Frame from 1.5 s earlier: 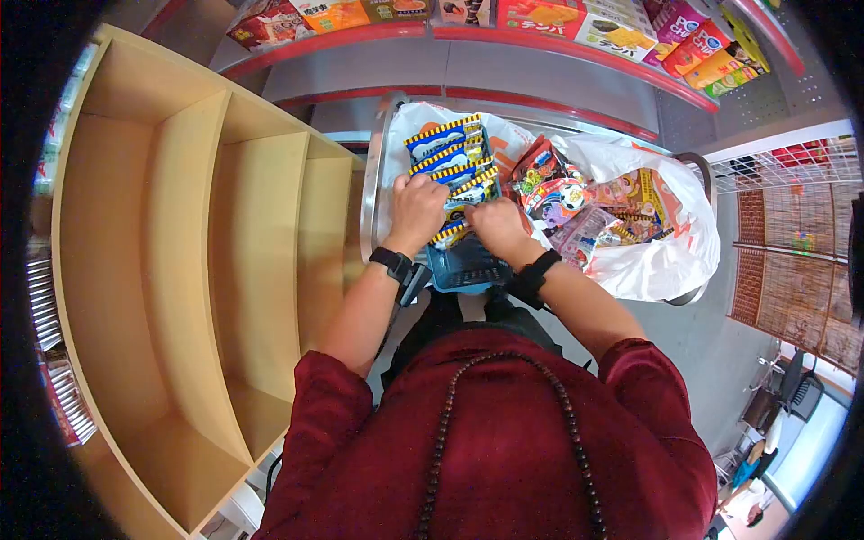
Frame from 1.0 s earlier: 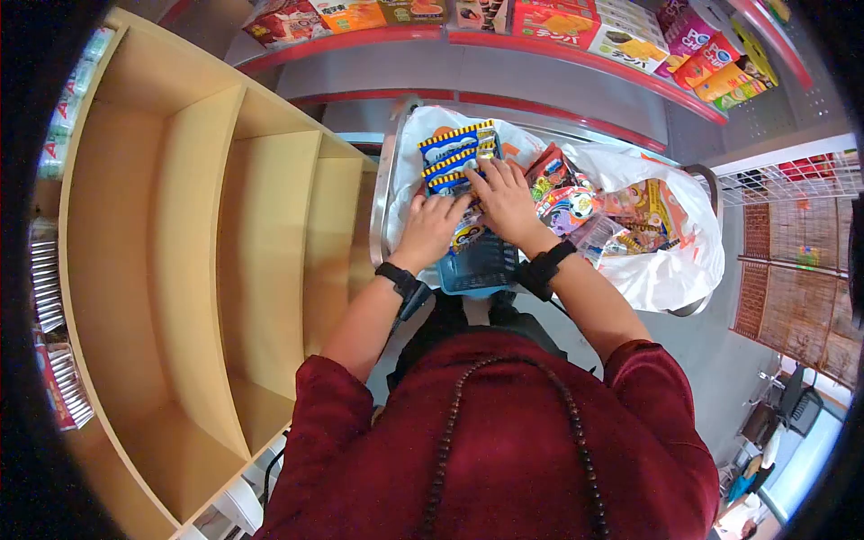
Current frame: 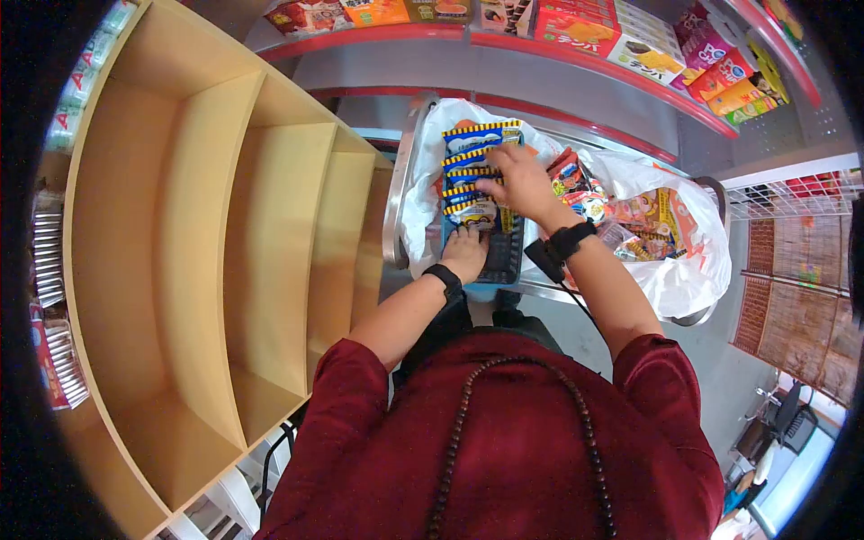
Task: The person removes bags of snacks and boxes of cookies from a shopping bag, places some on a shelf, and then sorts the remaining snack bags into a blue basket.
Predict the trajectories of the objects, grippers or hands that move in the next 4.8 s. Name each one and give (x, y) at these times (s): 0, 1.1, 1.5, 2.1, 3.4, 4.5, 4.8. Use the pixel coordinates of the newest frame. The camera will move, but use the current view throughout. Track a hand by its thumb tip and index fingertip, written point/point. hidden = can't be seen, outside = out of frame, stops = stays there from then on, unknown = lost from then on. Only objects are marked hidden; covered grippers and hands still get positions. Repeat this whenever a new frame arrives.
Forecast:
blue raccoon snack bag with striped edges: hidden hidden hidden hidden (489, 204) (497, 231) (490, 232)
white plastic shopping bag: (664, 250) (664, 250) (645, 262) (652, 251) (667, 256) stops
left hand: (479, 251)/(477, 243) (477, 258)/(495, 231) (483, 260)/(483, 241) (497, 254)/(496, 234) (453, 200)/(447, 187) (471, 231)/(472, 227) (466, 236)/(465, 222)
right hand: (486, 186)/(489, 152) (666, 227)/(671, 230) (661, 260)/(660, 257) (675, 256)/(675, 251) (531, 232)/(521, 214) (509, 239)/(510, 221) (509, 239)/(506, 233)

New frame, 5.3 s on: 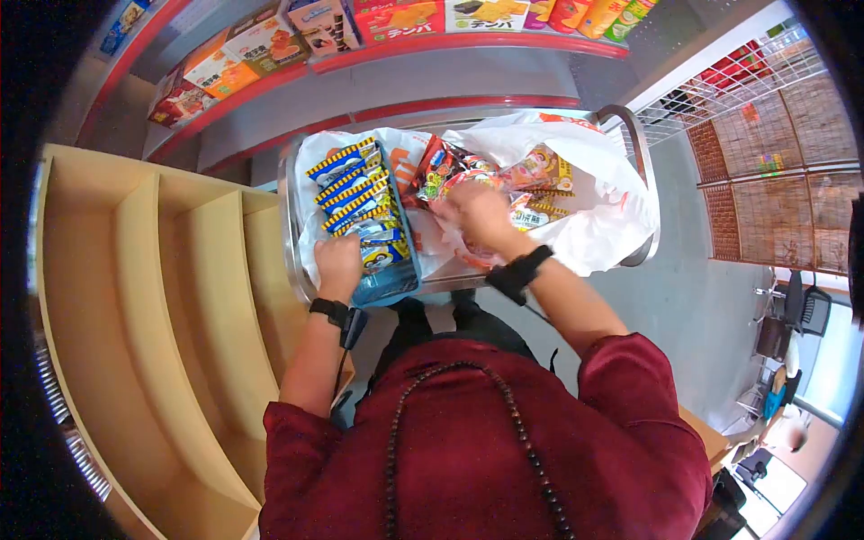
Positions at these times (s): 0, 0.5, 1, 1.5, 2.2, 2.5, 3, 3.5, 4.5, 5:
white plastic shopping bag: (574, 202) (566, 197) (560, 174) (550, 187) (543, 202) (549, 199) (545, 195) (522, 184) (523, 190) (517, 202)
red and black cartoon snack bag: (448, 171) (448, 171) (448, 171) (448, 171) (448, 171) (448, 171) (460, 183) (463, 207) (483, 165) (485, 184)
brown and yellow snack bag: (544, 169) (544, 169) (586, 170) (546, 165) (546, 165) (546, 165) (546, 165) (548, 168) (550, 173) (553, 185)
clear pink snack bag: (492, 227) (492, 227) (492, 227) (502, 233) (486, 219) (510, 207) (492, 238) stops
left hand: (355, 252)/(352, 251) (477, 219)/(472, 198) (515, 144)/(512, 100) (509, 245)/(517, 223) (483, 230)/(494, 207) (505, 256)/(514, 223) (450, 195)/(432, 147) (450, 192)/(444, 184) (468, 158)/(455, 158) (324, 287)/(321, 291)
right hand: (438, 209)/(453, 205) (575, 162)/(581, 154) (598, 159)/(602, 149) (552, 233)/(552, 207) (585, 285)/(587, 272) (550, 203)/(552, 193) (547, 163)/(544, 145) (524, 131)/(516, 115) (556, 187)/(555, 173) (495, 221)/(492, 210)

